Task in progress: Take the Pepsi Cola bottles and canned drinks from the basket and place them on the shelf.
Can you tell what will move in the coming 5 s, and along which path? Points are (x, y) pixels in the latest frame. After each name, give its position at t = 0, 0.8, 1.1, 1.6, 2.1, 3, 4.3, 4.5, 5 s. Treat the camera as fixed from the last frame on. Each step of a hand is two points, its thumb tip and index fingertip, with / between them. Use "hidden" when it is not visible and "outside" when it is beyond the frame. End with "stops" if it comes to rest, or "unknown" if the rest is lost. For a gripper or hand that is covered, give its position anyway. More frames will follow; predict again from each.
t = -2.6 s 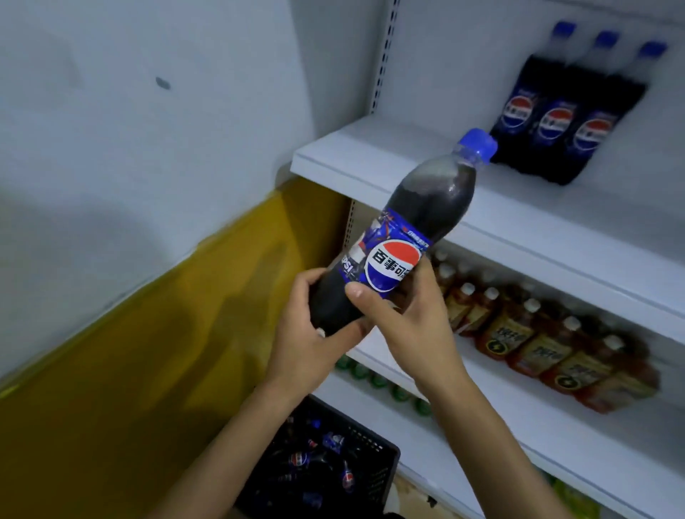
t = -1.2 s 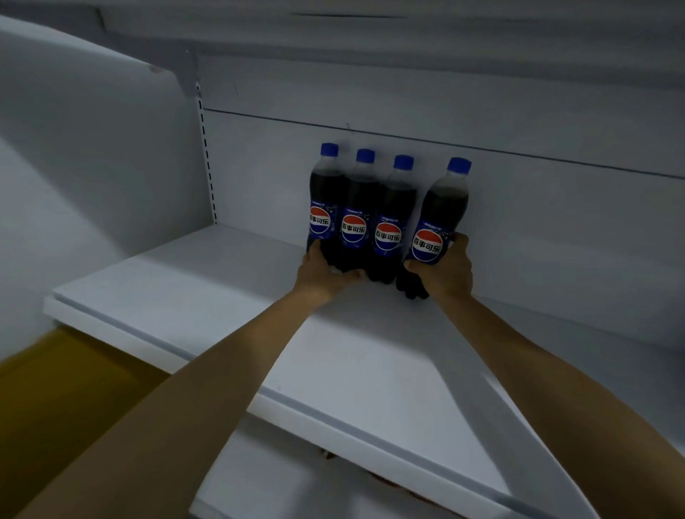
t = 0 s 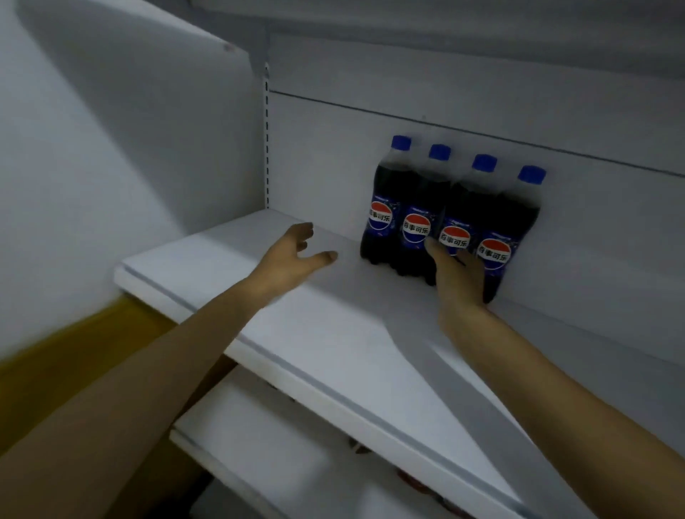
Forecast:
Pepsi bottle with blue cap: hidden hidden hidden outside outside outside (234, 238) (313, 211) (370, 214)
left hand: (334, 252)/(312, 221) outside outside outside outside outside (261, 347)/(235, 281) (313, 306)/(295, 255) (368, 279)/(352, 243)
right hand: (426, 238)/(453, 243) outside outside outside outside outside (203, 281)/(281, 217) (285, 290)/(333, 239) (350, 264)/(375, 243)

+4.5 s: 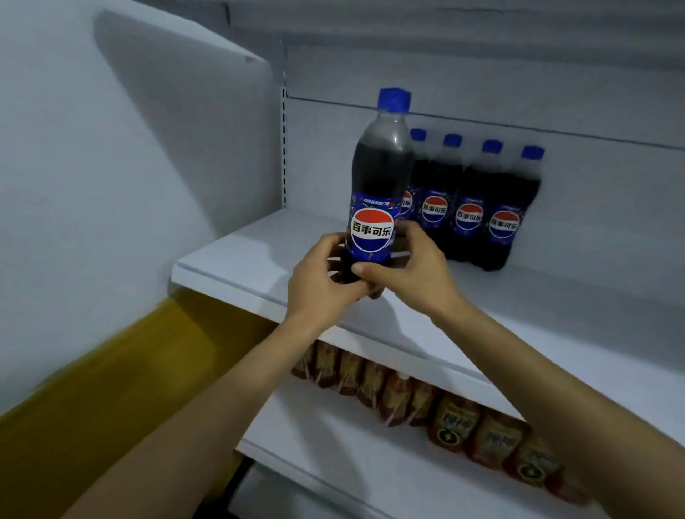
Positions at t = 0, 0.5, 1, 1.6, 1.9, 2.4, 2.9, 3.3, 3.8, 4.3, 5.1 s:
Pepsi bottle with blue cap: (378, 193) (398, 200) (392, 200) (394, 198) stops
left hand: (375, 276)/(353, 236) (400, 257)/(380, 228) (390, 250)/(377, 224) (390, 247)/(378, 220) (391, 248)/(371, 220) (264, 194)/(278, 198) outside/(74, 512) outside outside outside outside
right hand: (355, 262)/(384, 218) (384, 245)/(401, 226) (379, 238)/(397, 223) (378, 235)/(398, 224) (377, 236)/(401, 225) (313, 205)/(314, 217) (153, 465)/(160, 482) outside outside outside outside

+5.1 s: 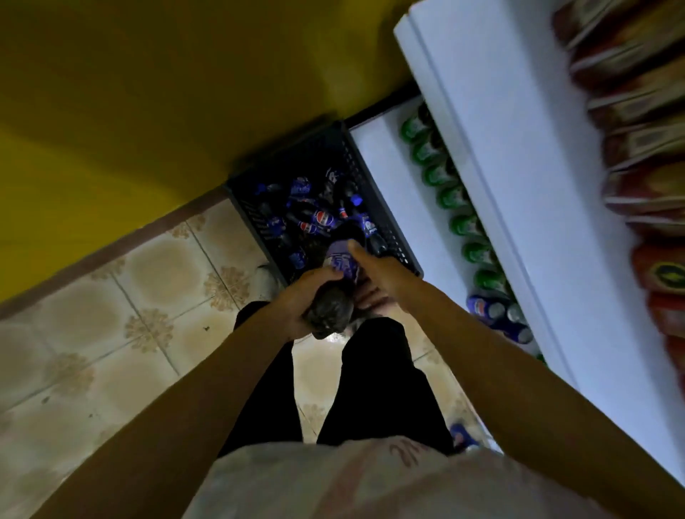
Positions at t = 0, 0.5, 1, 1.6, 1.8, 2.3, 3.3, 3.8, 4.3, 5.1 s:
Pepsi bottle with blue cap: (339, 273) (415, 151) hidden hidden hidden hidden hidden hidden hidden hidden
left hand: (346, 276)/(359, 279) (320, 174)/(406, 206) unknown
right hand: (346, 243)/(350, 283) (545, 92)/(369, 96) unknown

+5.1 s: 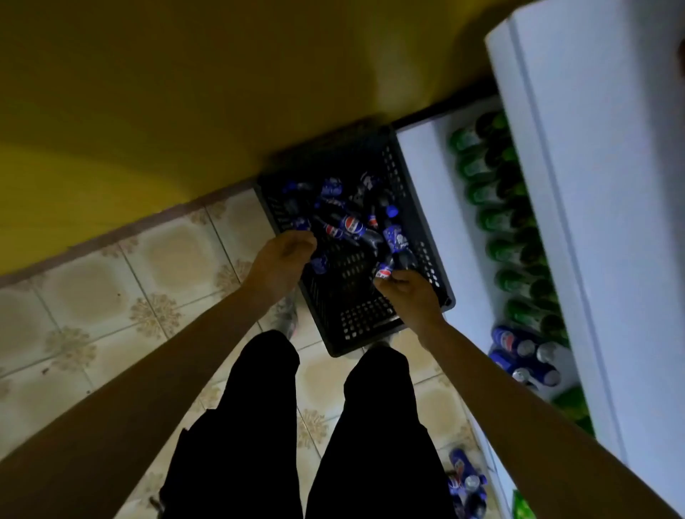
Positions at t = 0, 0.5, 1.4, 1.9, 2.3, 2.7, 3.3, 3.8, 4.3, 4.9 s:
Pepsi bottle with blue cap: (354, 227) (352, 224) (365, 291) outside hidden hidden hidden hidden hidden hidden
left hand: (309, 242)/(315, 241) (344, 239)/(346, 246) (363, 267)/(350, 286) (415, 471)/(420, 432) outside unknown
right hand: (373, 283)/(380, 285) (357, 249)/(366, 233) (347, 316)/(378, 299) outside/(408, 499) outside unknown

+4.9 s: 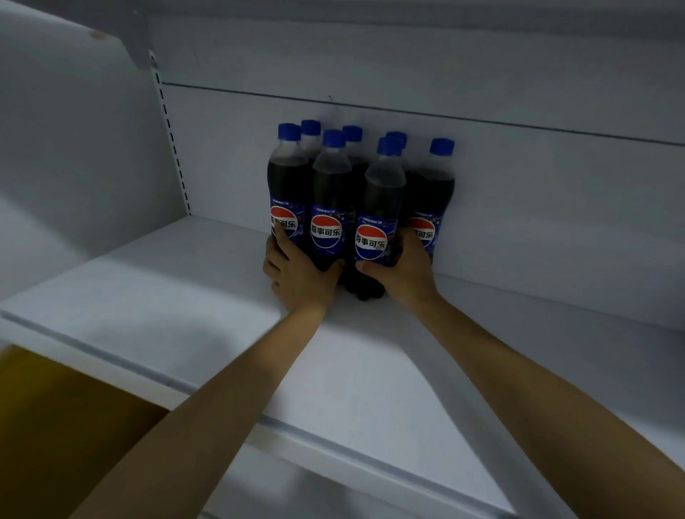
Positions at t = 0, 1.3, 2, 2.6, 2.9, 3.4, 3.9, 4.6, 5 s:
left hand: (341, 257)/(276, 226) (331, 265)/(284, 229) outside unknown
right hand: (357, 264)/(384, 231) (359, 285)/(394, 260) outside outside outside outside outside outside outside

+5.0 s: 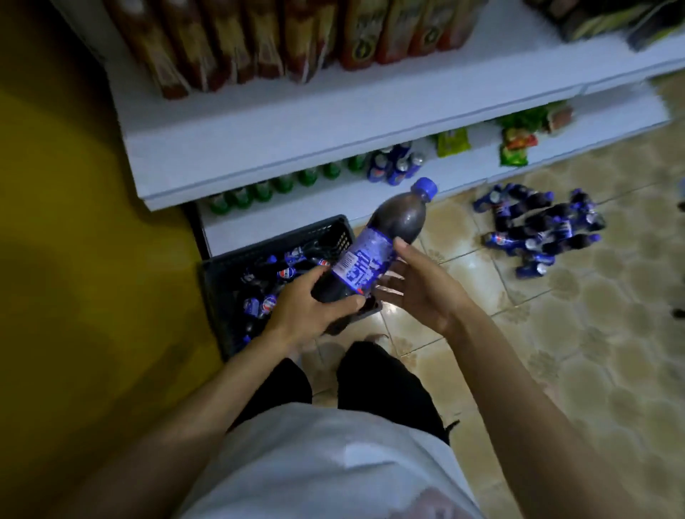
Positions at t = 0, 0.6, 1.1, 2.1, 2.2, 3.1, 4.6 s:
Pepsi bottle with blue cap: (372, 248) (682, 130) outside outside outside outside hidden
left hand: (364, 303)/(349, 281) outside outside/(667, 8) unknown
right hand: (393, 245)/(376, 248) outside/(628, 130) outside outside outside outside (449, 129)/(400, 88)

